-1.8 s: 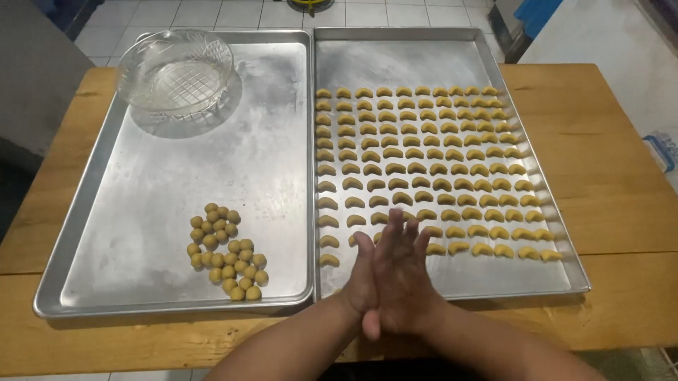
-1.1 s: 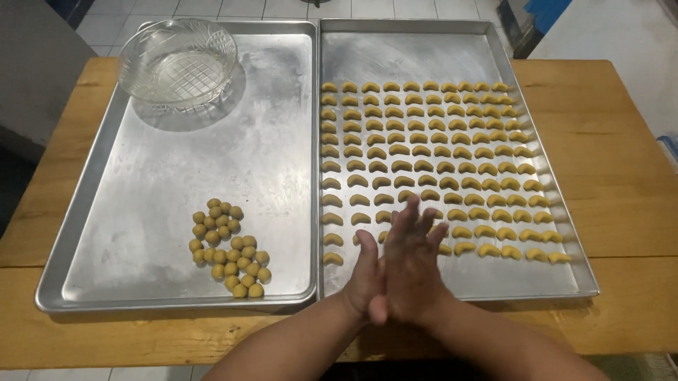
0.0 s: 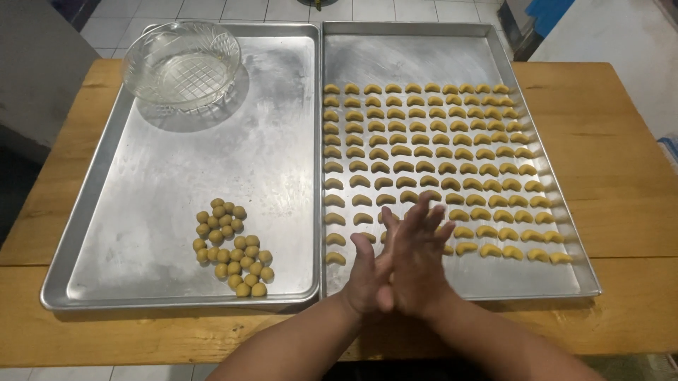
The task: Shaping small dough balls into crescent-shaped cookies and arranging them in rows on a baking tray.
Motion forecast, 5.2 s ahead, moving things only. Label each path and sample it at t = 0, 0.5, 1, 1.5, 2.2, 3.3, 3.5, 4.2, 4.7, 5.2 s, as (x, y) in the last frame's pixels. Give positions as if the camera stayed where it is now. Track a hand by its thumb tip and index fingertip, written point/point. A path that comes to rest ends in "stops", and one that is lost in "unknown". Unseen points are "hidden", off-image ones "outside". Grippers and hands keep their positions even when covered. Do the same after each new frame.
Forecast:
yellow cookie dough piece: hidden hidden hidden (387, 266) (386, 263) (363, 254) (363, 253) (361, 240) hidden hidden
yellow cookie dough piece: (265, 257) (265, 257) (265, 257) (265, 257) (265, 257) (265, 257) (265, 257) (260, 258) (276, 236) hidden
left hand: (352, 238)/(421, 211) (342, 233)/(392, 207) (347, 233)/(407, 200) (342, 224)/(406, 204) (366, 231)/(369, 184) (308, 204)/(320, 189) (301, 206)/(313, 189) (181, 236)/(190, 215) (231, 229)/(239, 204) (342, 200)/(397, 196)
right hand: (362, 251)/(420, 208) (377, 343)/(392, 241) (375, 229)/(431, 186) (388, 263)/(422, 181) (385, 273)/(385, 256) (366, 259)/(367, 250) (368, 264)/(369, 248) (282, 261)/(269, 253) (284, 245)/(282, 228) (384, 264)/(368, 185)

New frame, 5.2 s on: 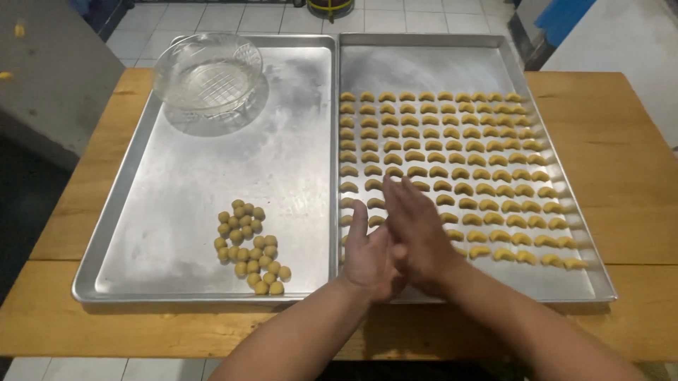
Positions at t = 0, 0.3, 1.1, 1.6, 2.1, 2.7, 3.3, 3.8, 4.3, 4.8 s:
left hand: (357, 201)/(411, 198) (367, 224)/(422, 200) (356, 226)/(417, 197) (343, 224)/(391, 201) (351, 230)/(418, 196) (347, 225)/(385, 199) (347, 221)/(413, 198) (342, 221)/(401, 200) (376, 247)/(381, 221) (334, 240)/(348, 214)
right hand: (399, 261)/(384, 187) (396, 226)/(430, 185) (396, 288)/(412, 197) (382, 334)/(391, 230) (397, 270)/(429, 188) (375, 327)/(390, 227) (401, 251)/(428, 181) (396, 275)/(395, 254) (387, 288)/(380, 282) (395, 278)/(391, 263)

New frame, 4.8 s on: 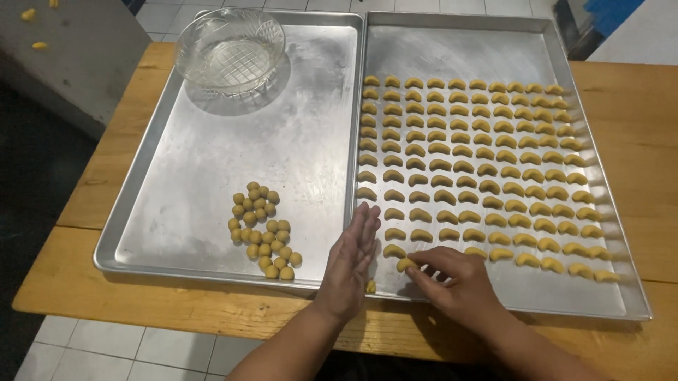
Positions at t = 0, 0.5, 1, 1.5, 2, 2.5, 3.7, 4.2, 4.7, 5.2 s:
yellow cookie dough piece: (405, 265) (392, 272) (391, 271) hidden hidden hidden hidden hidden hidden hidden
left hand: (348, 230)/(364, 204) (348, 228)/(368, 209) (346, 228)/(367, 211) (274, 222)/(288, 196) (188, 238)/(202, 206) (279, 227)/(314, 205) (378, 226)/(439, 195) (391, 237)/(444, 211) (391, 235)/(449, 219) (394, 253)/(453, 220)
right hand: (408, 274)/(406, 258) (391, 279)/(395, 272) (395, 279)/(393, 269) (364, 278)/(362, 262) (304, 267)/(299, 257) (305, 269)/(303, 253) (408, 308)/(438, 223) (419, 226)/(481, 195) (411, 347)/(431, 235) (406, 293)/(450, 225)

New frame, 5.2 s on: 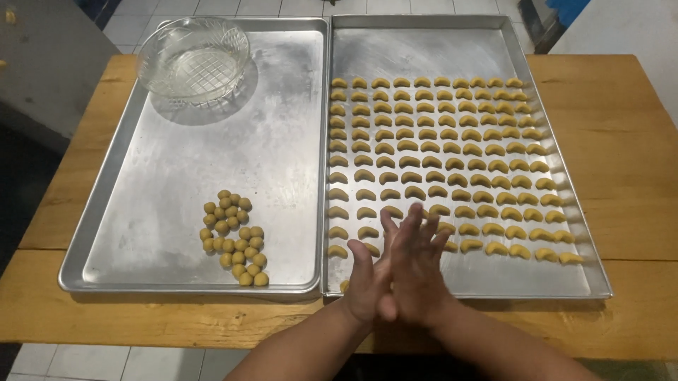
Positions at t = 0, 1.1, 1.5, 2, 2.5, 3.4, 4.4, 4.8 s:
yellow cookie dough piece: hidden (388, 270) (398, 276) (409, 267) (396, 274) (397, 273) hidden hidden
left hand: (356, 252)/(414, 215) (333, 226)/(397, 206) (375, 241)/(388, 197) (360, 259)/(365, 207) (315, 225)/(328, 196) (319, 227)/(324, 203) (218, 241)/(233, 211) (190, 249)/(204, 221)
right hand: (370, 290)/(409, 219) (398, 280)/(413, 237) (403, 287)/(400, 270) (411, 276)/(407, 259) (396, 282)/(397, 268) (411, 270)/(402, 268) (323, 268)/(314, 267) (283, 269)/(273, 264)

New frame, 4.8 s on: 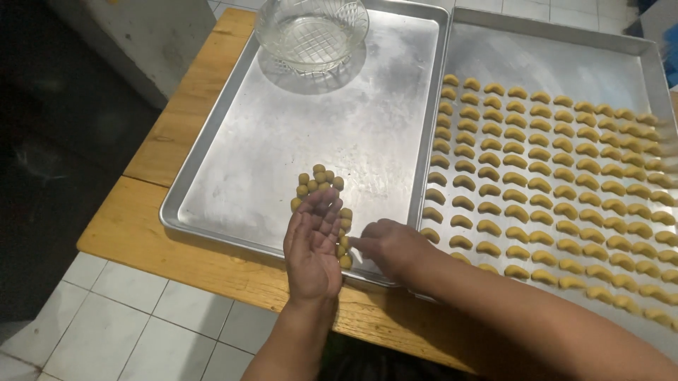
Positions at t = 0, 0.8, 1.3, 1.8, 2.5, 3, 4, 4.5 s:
yellow cookie dough piece: hidden (453, 275) hidden hidden hidden hidden hidden (483, 281)
left hand: (305, 216)/(317, 192) (431, 209)/(494, 209) (481, 247)/(547, 237) (454, 225)/(528, 228) (453, 225)/(513, 229) (454, 231)/(530, 218) (466, 239)/(539, 222) (445, 222)/(513, 216)
right hand: (366, 256)/(357, 248) (500, 275)/(466, 222) (513, 372)/(529, 247) (452, 297)/(514, 237) (475, 361)/(482, 243) (461, 294)/(525, 235) (498, 340)/(538, 236) (519, 299)/(552, 249)

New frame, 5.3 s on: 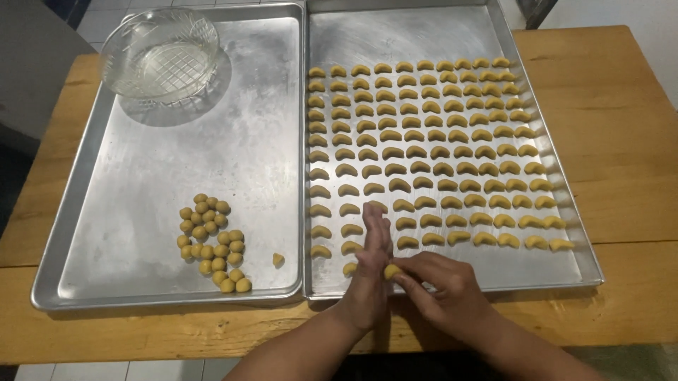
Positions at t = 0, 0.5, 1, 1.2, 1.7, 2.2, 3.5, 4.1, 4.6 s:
yellow cookie dough piece: (392, 271) (413, 267) hidden hidden hidden hidden hidden hidden (416, 289)
left hand: (353, 252)/(370, 205) (289, 221)/(315, 188) (294, 224)/(308, 190) (289, 226)/(296, 192) (266, 236)/(271, 201) (242, 243)/(248, 208) (134, 278)/(150, 243) (261, 238)/(307, 215) (303, 247)/(350, 220)
right hand: (397, 278)/(391, 263) (419, 272)/(417, 262) (404, 283)/(410, 274) (392, 282)/(394, 270) (371, 285)/(373, 269) (358, 279)/(369, 277) (265, 243)/(261, 237) (294, 297)/(270, 237) outside/(334, 277)

